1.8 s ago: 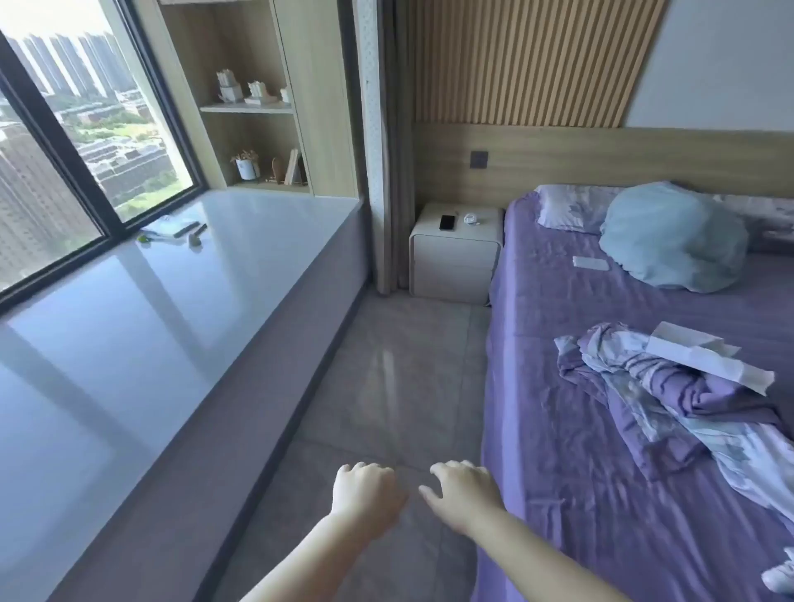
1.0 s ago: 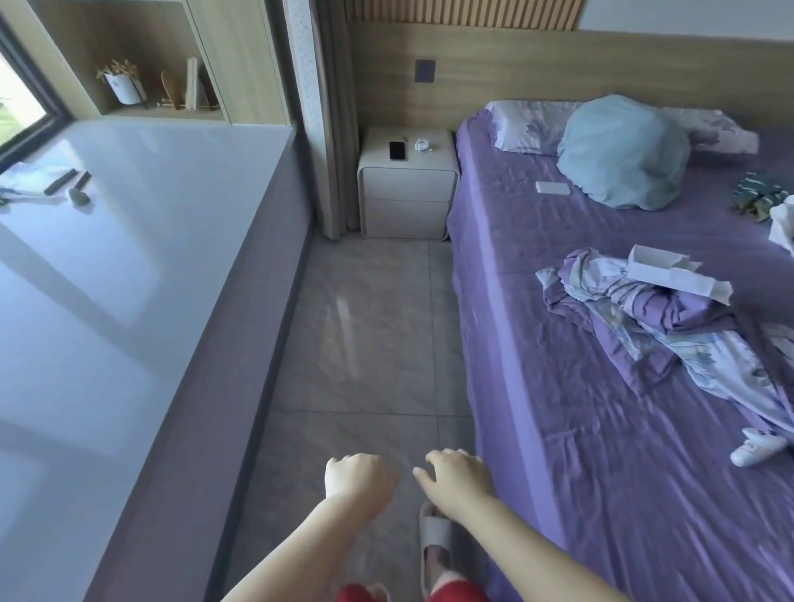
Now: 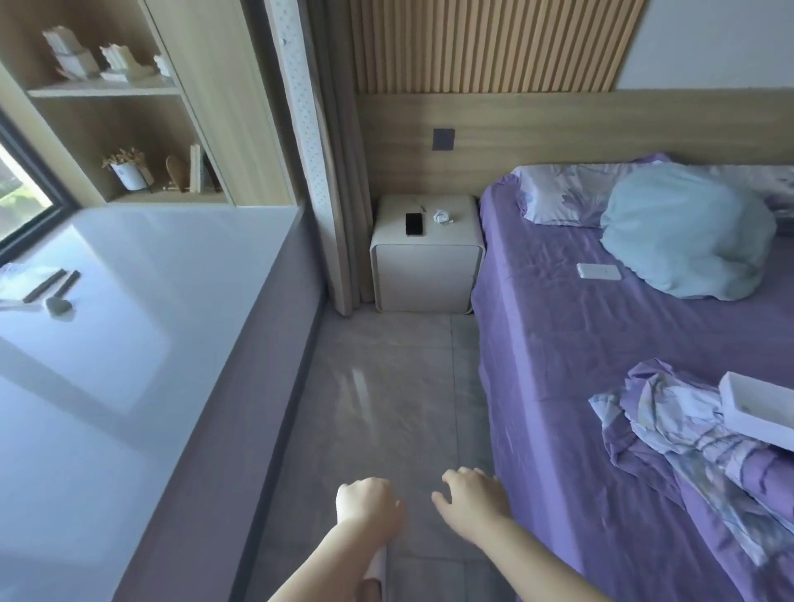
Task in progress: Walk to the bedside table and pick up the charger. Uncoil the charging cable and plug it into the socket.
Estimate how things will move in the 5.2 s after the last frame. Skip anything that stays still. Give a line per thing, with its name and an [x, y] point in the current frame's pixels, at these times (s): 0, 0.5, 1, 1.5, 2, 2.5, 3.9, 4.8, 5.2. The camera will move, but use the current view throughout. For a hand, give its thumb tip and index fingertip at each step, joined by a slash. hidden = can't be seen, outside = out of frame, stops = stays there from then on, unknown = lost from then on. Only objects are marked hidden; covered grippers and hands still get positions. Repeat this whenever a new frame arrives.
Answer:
white charger with cable: [442, 217] [442, 217] [442, 217] [442, 217] [442, 217] [442, 217] [438, 215] [440, 187] [439, 194]
left hand: [398, 498]/[383, 508] [375, 372]/[364, 378] [406, 293]/[394, 303] [418, 246]/[408, 257] [418, 201]/[408, 208] [429, 184]/[422, 194] [435, 210]/[434, 212] [435, 177]/[439, 183] [441, 185]/[438, 193]
right hand: [436, 488]/[447, 480] [401, 365]/[413, 368] [428, 293]/[440, 297] [435, 241]/[444, 250] [433, 193]/[441, 192] [446, 179]/[453, 179] [439, 213]/[445, 210] [442, 182]/[444, 181] [444, 187]/[441, 185]

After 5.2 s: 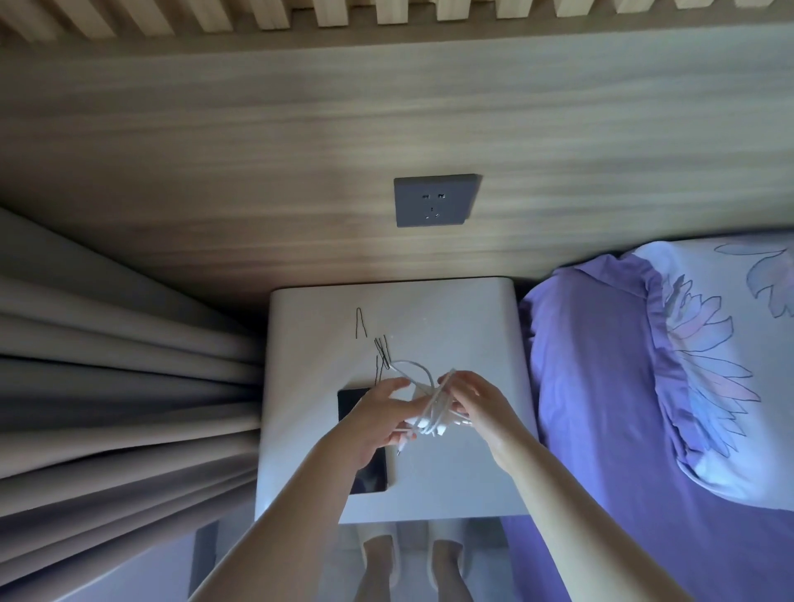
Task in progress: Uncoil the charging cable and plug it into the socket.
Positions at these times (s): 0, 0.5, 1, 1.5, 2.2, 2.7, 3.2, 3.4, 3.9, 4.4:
white charger with cable: [429, 407] [387, 369] [377, 366] [379, 357] [396, 326] [444, 246] [435, 238] [432, 237] [434, 229] [435, 222]
left hand: [435, 399]/[425, 389] [386, 368]/[376, 348] [375, 359]/[370, 340] [385, 357]/[384, 348] [392, 316]/[391, 308] [446, 314]/[451, 293] [443, 336]/[452, 337] [441, 343]/[453, 345] [444, 345]/[451, 338] [443, 337]/[451, 332]
right hand: [445, 382]/[435, 384] [443, 400]/[446, 372] [430, 404]/[436, 373] [446, 412]/[442, 372] [383, 359]/[389, 333] [437, 253]/[424, 273] [436, 237]/[432, 263] [433, 234]/[422, 260] [433, 227]/[424, 256] [436, 219]/[425, 251]

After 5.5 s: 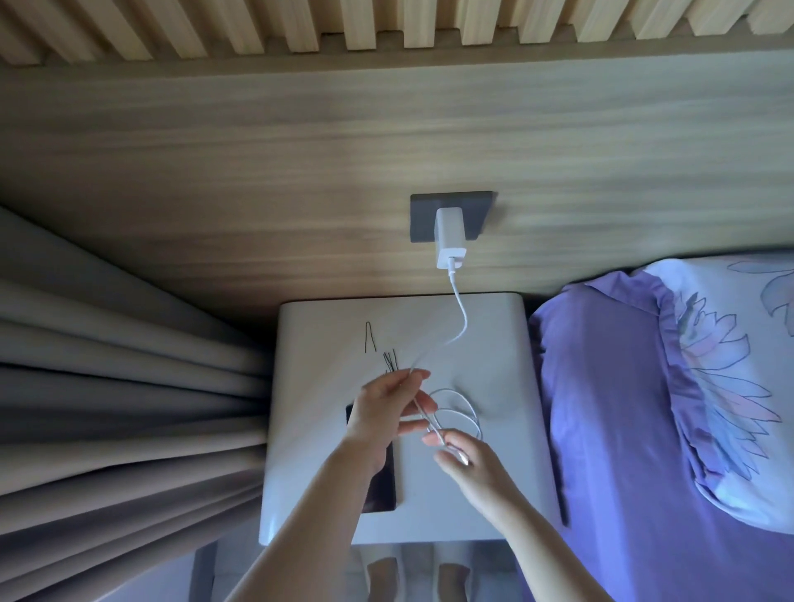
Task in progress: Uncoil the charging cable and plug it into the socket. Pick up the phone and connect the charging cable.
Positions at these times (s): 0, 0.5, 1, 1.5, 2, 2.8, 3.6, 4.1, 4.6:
white charger with cable: [450, 237] [449, 236] [450, 236] [449, 236] [448, 237] [452, 234] [460, 225] [464, 219] [442, 246]
black smartphone: [375, 462] [375, 462] [375, 462] [375, 462] [375, 462] [375, 462] [370, 456] [375, 453] [362, 430]
left hand: [418, 373]/[432, 374] [450, 430]/[457, 413] [412, 378]/[426, 379] [426, 424]/[443, 445] [399, 359]/[411, 355] [382, 424]/[389, 419] [346, 486]/[342, 465] [366, 469]/[367, 476] [350, 442]/[362, 442]
right hand: [438, 456]/[420, 445] [462, 381]/[448, 375] [430, 457]/[407, 432] [465, 409]/[457, 402] [400, 458]/[393, 444] [402, 442]/[388, 415] [393, 502]/[397, 500] [397, 463]/[392, 468] [388, 466]/[382, 465]

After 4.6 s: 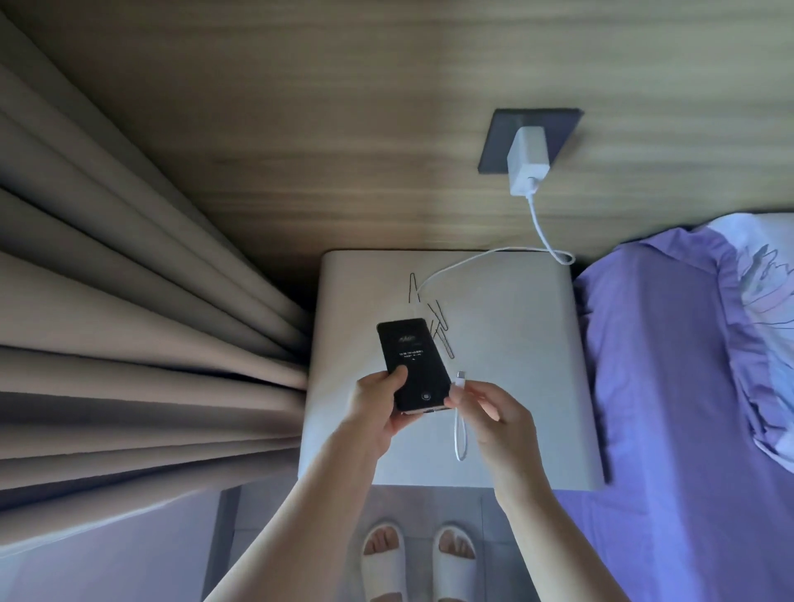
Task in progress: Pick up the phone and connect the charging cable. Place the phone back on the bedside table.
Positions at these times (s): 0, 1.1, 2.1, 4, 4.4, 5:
right hand: [452, 388]/[447, 386] [435, 421]/[442, 457] [439, 421]/[437, 443] unknown

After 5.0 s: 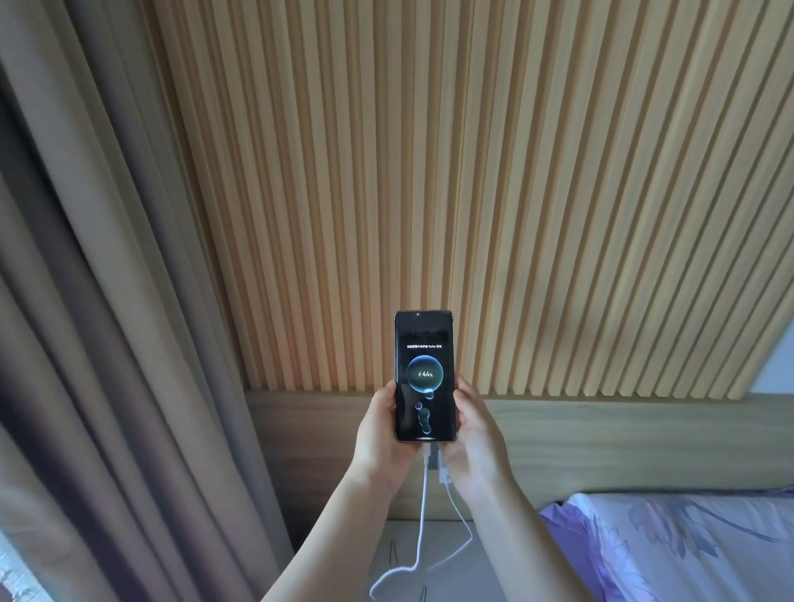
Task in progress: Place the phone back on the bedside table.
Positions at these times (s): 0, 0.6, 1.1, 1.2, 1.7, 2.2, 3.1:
black smartphone: [426, 376] [413, 502] [429, 600] outside outside outside outside
left hand: [405, 387]/[421, 383] [394, 506]/[413, 499] outside/[421, 598] outside outside outside outside
right hand: [447, 392]/[433, 369] [427, 513]/[416, 495] outside/[431, 594] outside outside outside outside

